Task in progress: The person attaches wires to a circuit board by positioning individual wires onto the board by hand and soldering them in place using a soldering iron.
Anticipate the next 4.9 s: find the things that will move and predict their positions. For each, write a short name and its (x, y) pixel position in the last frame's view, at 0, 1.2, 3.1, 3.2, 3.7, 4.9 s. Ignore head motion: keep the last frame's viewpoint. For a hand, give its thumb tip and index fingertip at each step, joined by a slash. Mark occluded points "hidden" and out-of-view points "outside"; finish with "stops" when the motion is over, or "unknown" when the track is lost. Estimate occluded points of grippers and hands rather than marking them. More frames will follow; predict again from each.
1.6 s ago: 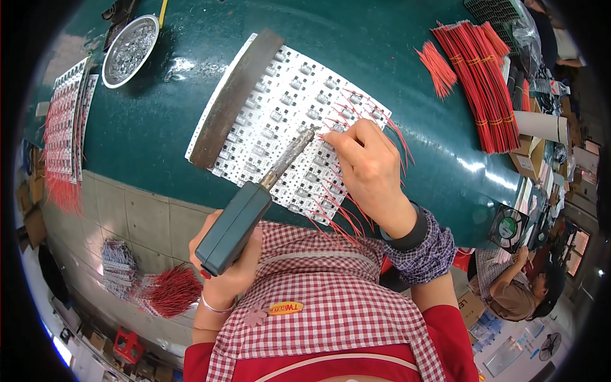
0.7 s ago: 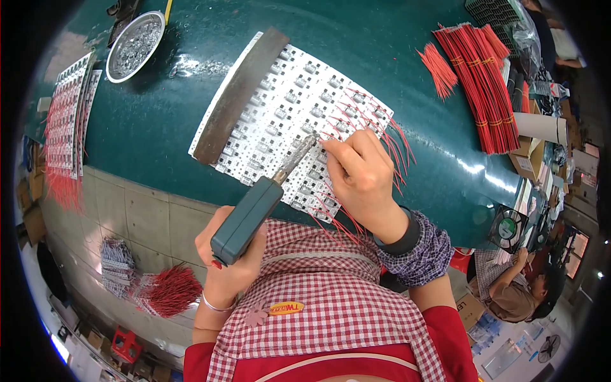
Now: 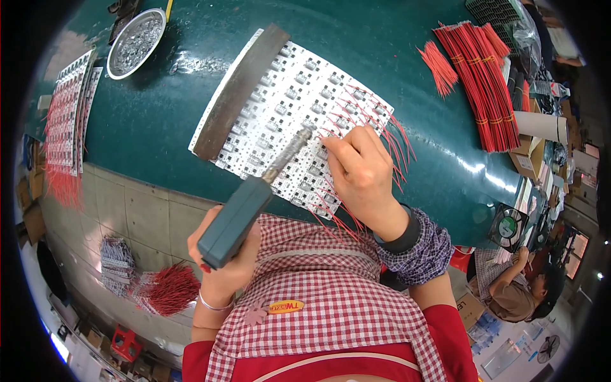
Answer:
dark green soldering gun: (244, 209) (248, 217) (178, 182) (176, 183) (178, 188) (230, 207)
small bunch of red wires: hidden hidden (423, 52) (423, 51) (424, 52) (315, 156)
left hand: (250, 227)/(244, 219) (255, 235)/(250, 225) (198, 220)/(184, 180) (198, 221)/(186, 182) (201, 227)/(192, 187) (251, 242)/(233, 210)
right hand: (334, 151)/(331, 143) (335, 154)/(328, 145) (425, 69)/(426, 64) (429, 69)/(428, 61) (425, 81)/(425, 73) (328, 166)/(323, 158)

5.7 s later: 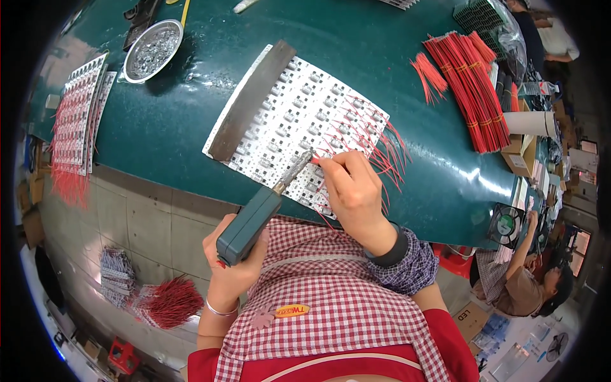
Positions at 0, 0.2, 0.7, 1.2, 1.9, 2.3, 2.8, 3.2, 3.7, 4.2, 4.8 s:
dark green soldering gun: (256, 214) (256, 214) (247, 218) (245, 223) (242, 222) (243, 222) (241, 221) (243, 221) (242, 223) (249, 229) (254, 228)
small bunch of red wires: (317, 160) (317, 161) (317, 161) (318, 165) (325, 171) (329, 171) (322, 165) (323, 164) (371, 182) (321, 165) (320, 164)
left hand: (263, 231)/(258, 223) (262, 231)/(257, 225) (258, 238)/(251, 225) (256, 241)/(248, 230) (256, 240)/(248, 228) (256, 240)/(248, 229) (255, 241)/(246, 229) (256, 240)/(247, 230) (255, 241)/(247, 233) (259, 246)/(252, 235) (262, 244)/(255, 236)
right hand: (328, 169)/(325, 162) (327, 169)/(325, 162) (328, 169)/(326, 163) (333, 174)/(328, 165) (344, 179)/(340, 171) (344, 178)/(341, 172) (336, 176)/(332, 166) (335, 173)/(332, 169) (383, 191)/(380, 182) (338, 171)/(329, 164) (335, 168)/(327, 163)

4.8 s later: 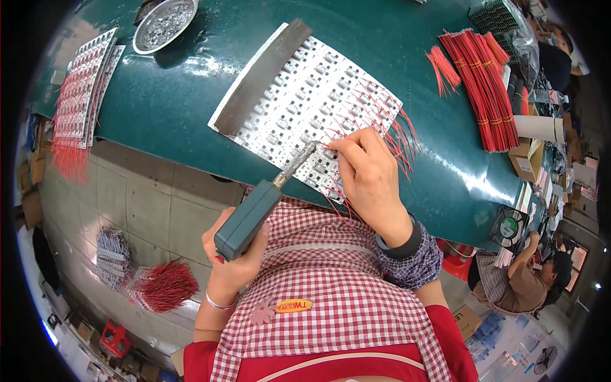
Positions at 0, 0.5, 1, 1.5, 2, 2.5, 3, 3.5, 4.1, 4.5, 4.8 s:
dark green soldering gun: (256, 208) (253, 215) (247, 214) (250, 215) (256, 213) (260, 214) (244, 220) (246, 224) (252, 226) (242, 234) (244, 232)
small bunch of red wires: (329, 146) (329, 145) (325, 151) (318, 153) (319, 152) (320, 152) (315, 153) (314, 161) stops
left hand: (264, 226)/(257, 216) (261, 230)/(255, 220) (259, 231)/(251, 217) (259, 232)/(253, 221) (262, 231)/(255, 221) (262, 232)/(257, 225) (258, 236)/(248, 223) (256, 240)/(248, 227) (258, 239)/(252, 236) (254, 247)/(248, 236) (255, 248)/(248, 235)
right hand: (344, 152)/(337, 145) (344, 154)/(336, 146) (338, 164)/(332, 154) (326, 162)/(325, 156) (326, 161)/(323, 155) (328, 162)/(324, 155) (327, 162)/(324, 156) (330, 168)/(324, 161) stops

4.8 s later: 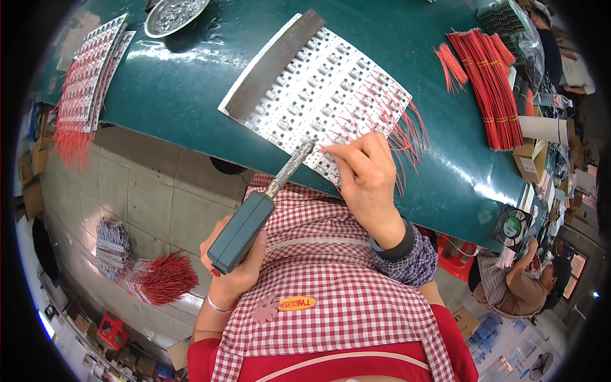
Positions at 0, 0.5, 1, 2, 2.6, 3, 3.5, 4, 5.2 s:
dark green soldering gun: (249, 221) (253, 219) (257, 217) (246, 225) (251, 227) (247, 232) (241, 233) (247, 231) (238, 234)
small bunch of red wires: (324, 149) (320, 155) (321, 155) (321, 161) (315, 160) (316, 159) (318, 167) (318, 174) (319, 173)
left hand: (260, 237)/(253, 224) (260, 236)/(254, 225) (261, 232)/(256, 226) (255, 242)/(248, 229) (257, 241)/(252, 236) (255, 244)/(250, 237) (253, 247)/(245, 235) (256, 247)/(249, 236) (252, 245)/(243, 233)
right hand: (339, 156)/(332, 150) (332, 166)/(327, 157) (332, 167)/(327, 157) (330, 169)/(327, 163) (329, 167)/(324, 161) (329, 168)/(325, 162) (326, 172)/(326, 168) (324, 174)/(329, 181) (325, 178)/(330, 177)

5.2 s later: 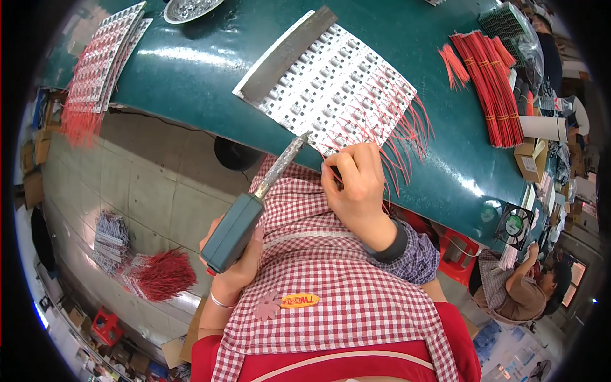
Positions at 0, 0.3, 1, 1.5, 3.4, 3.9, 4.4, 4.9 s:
dark green soldering gun: (242, 221) (226, 199) (221, 138) (225, 134) (290, 123) (316, 117) (325, 121) (287, 102)
white circuit board panel: (325, 80) (327, 87) (340, 117) stops
small bunch of red wires: hidden hidden hidden (443, 59) (383, 81) (379, 85) stops
left hand: (255, 232)/(247, 220) (247, 212)/(235, 196) (251, 151)/(239, 137) (253, 147)/(239, 134) (304, 147)/(292, 124) (326, 140)/(321, 129) (328, 141)/(324, 132) (322, 145)/(301, 113)
right hand: (331, 167)/(336, 164) (323, 177)/(320, 153) (380, 187)/(379, 169) (443, 72)/(444, 70) (393, 89)/(390, 80) (393, 95)/(386, 81) stops

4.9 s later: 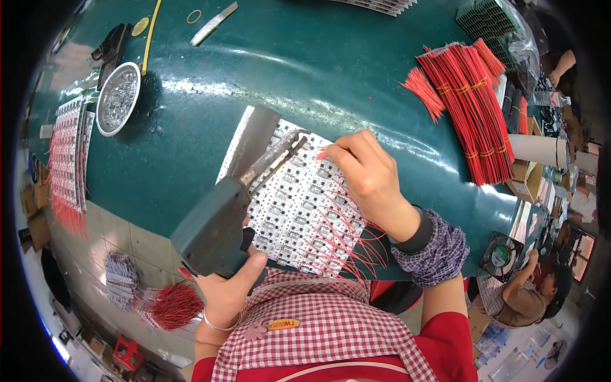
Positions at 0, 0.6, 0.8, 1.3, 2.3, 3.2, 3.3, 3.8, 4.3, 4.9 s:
dark green soldering gun: (220, 215) (252, 225) (258, 224) (259, 224) (259, 225) (251, 229) (251, 230) (251, 234) (255, 236) (258, 235)
small bunch of red wires: (323, 155) (318, 161) (318, 161) (319, 160) (315, 162) (314, 161) (314, 161) (314, 167) stops
left hand: (259, 254)/(236, 220) (268, 250)/(259, 235) (271, 249)/(262, 235) (269, 247)/(262, 235) (267, 247)/(261, 233) (264, 249)/(257, 236) (264, 249)/(256, 236) (263, 255)/(254, 241) (264, 259)/(256, 245) (265, 257)/(259, 247)
right hand: (340, 164)/(333, 152) (335, 172)/(327, 160) (334, 172)/(326, 159) (333, 176)/(326, 157) (331, 176)/(323, 159) (332, 176)/(324, 159) (332, 177)/(326, 160) (335, 177)/(324, 165) (331, 182)/(326, 165) (333, 182)/(324, 163)

